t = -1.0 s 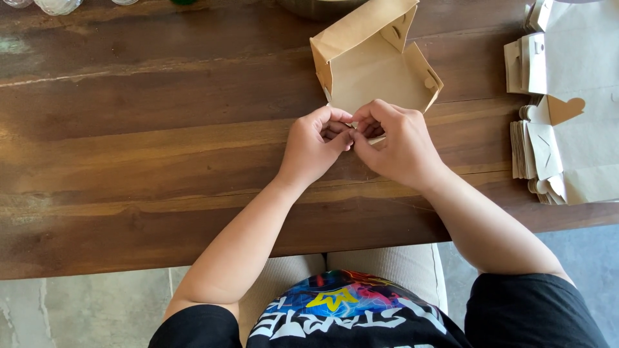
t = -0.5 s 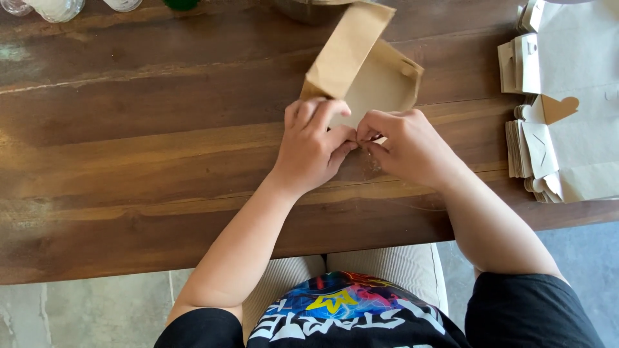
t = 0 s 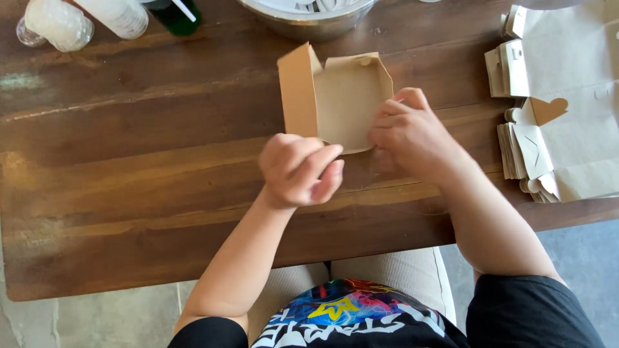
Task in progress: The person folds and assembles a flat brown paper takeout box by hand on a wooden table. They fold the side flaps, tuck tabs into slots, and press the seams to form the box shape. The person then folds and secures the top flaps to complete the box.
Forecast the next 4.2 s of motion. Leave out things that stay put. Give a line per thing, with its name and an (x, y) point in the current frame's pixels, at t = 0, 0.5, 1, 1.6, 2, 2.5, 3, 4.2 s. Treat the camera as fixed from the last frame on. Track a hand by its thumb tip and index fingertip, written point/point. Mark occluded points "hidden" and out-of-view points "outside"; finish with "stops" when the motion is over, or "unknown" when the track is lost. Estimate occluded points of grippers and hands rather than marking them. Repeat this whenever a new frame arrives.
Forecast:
brown paper takeout box: (337, 101) (354, 90) (371, 114) (371, 113) (356, 97) (354, 103) (349, 104) (350, 128)
left hand: (338, 165)/(342, 150) (311, 117)/(293, 75) (346, 162)/(326, 131) (344, 162)/(326, 173) (335, 161)/(330, 108) (331, 152)/(334, 93) (327, 154)/(318, 94) (328, 123)/(332, 123)
right hand: (374, 145)/(383, 149) (412, 94)/(407, 85) (395, 128)/(406, 111) (400, 141)/(391, 85) (386, 125)/(371, 75) (370, 122)/(369, 81) (377, 129)/(372, 81) (392, 84)/(392, 76)

